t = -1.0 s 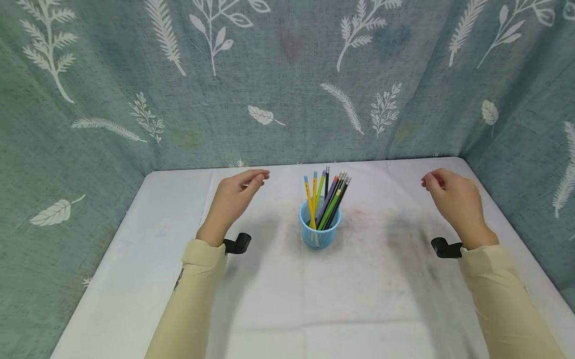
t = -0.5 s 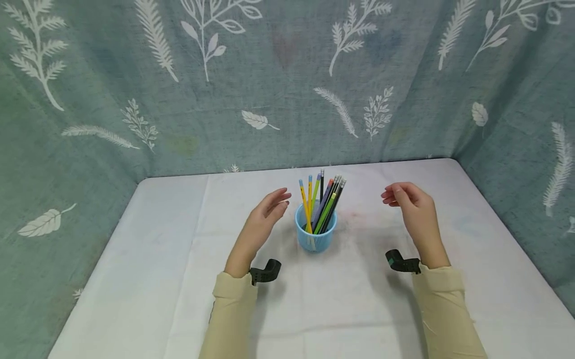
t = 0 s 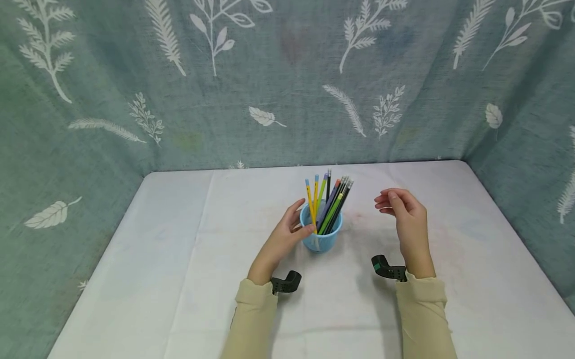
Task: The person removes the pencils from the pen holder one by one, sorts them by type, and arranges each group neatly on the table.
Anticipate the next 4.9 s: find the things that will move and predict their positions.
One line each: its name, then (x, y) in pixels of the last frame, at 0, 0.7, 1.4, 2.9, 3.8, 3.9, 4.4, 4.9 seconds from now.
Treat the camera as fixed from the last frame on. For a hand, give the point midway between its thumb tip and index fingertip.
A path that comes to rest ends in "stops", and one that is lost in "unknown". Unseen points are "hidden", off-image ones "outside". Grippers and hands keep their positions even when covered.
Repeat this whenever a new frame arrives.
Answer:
black pencil with silver tip: hidden hidden (335, 205) (340, 205) (358, 197) (364, 198) (374, 196) (379, 197)
left hand: (298, 210) (304, 217) (303, 218) (307, 213) (313, 216) stops
right hand: (372, 192) (327, 199) (322, 203) (327, 200) (343, 189) (349, 189) (365, 183) (368, 184)

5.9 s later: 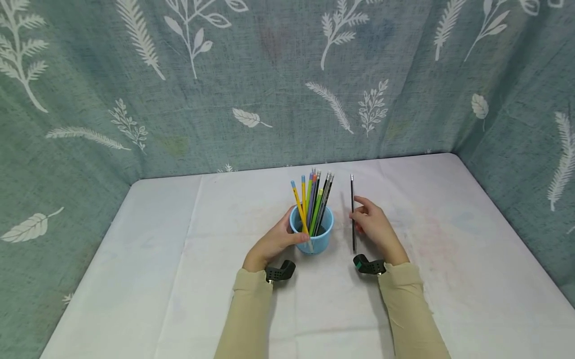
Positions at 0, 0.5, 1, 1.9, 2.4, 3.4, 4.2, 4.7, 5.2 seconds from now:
black pencil with silver tip: (353, 212) (349, 221) (351, 220) (342, 222) stops
left hand: (299, 218) (298, 220) (300, 217) (295, 219) (296, 220) (294, 216) (290, 206) stops
right hand: (341, 204) (338, 211) (340, 216) (331, 200) (332, 199) (302, 215) stops

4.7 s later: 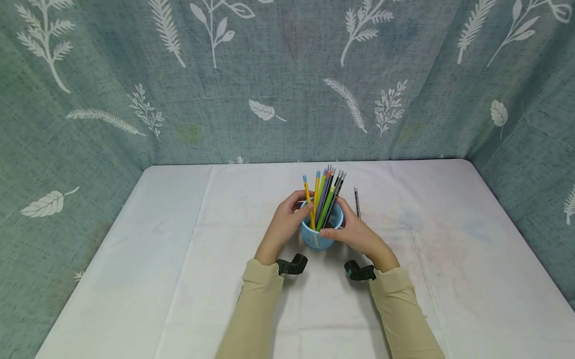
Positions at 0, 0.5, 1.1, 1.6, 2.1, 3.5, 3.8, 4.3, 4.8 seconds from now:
yellow pencil with blue cap: (310, 205) (313, 204) (309, 202) (296, 196) (284, 192) (287, 201) (288, 205) (291, 213) (291, 218)
left hand: (303, 198) (301, 197) (300, 196) (280, 183) (267, 178) (275, 187) (277, 190) (281, 199) (282, 203)

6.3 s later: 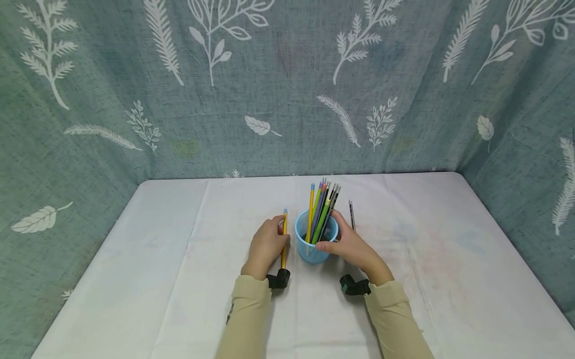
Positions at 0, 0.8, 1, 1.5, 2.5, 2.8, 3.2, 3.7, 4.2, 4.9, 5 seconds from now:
black pencil with white markings: hidden hidden hidden hidden hidden hidden (332, 217) (335, 217) (341, 217) (349, 213) (351, 212)
left hand: (275, 226) (273, 222) (276, 209) (291, 208) (303, 221) stops

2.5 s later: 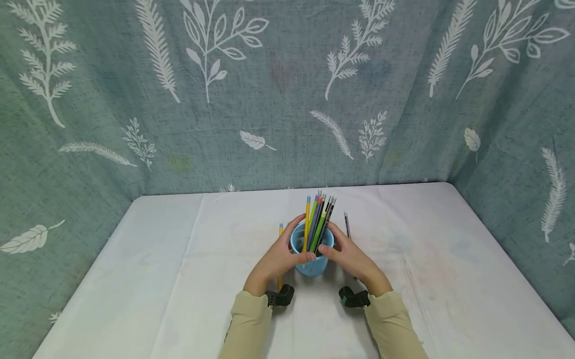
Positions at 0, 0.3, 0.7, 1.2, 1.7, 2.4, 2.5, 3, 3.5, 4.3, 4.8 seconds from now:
black pencil with white markings: hidden hidden (328, 228) (330, 228) (336, 228) (344, 223) (345, 223) (344, 223) (353, 221) (373, 221) (368, 226)
right hand: (308, 230) (312, 225) (313, 227) (315, 227) (321, 228) (333, 214) (334, 211) (330, 212) (343, 208) (362, 210) (356, 216)

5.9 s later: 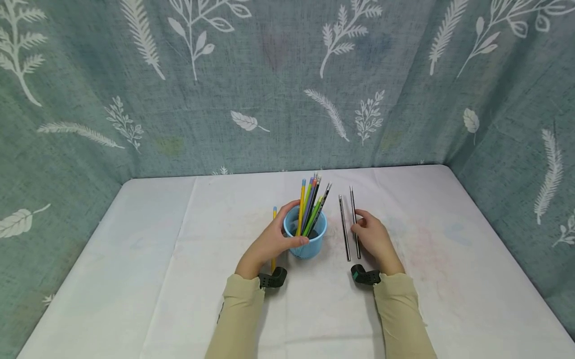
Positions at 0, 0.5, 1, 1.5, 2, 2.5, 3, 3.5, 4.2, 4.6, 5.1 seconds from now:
right hand: (343, 217) (343, 219) (343, 219) (345, 218) (345, 216) (339, 210) (331, 204) (313, 209) (301, 217) stops

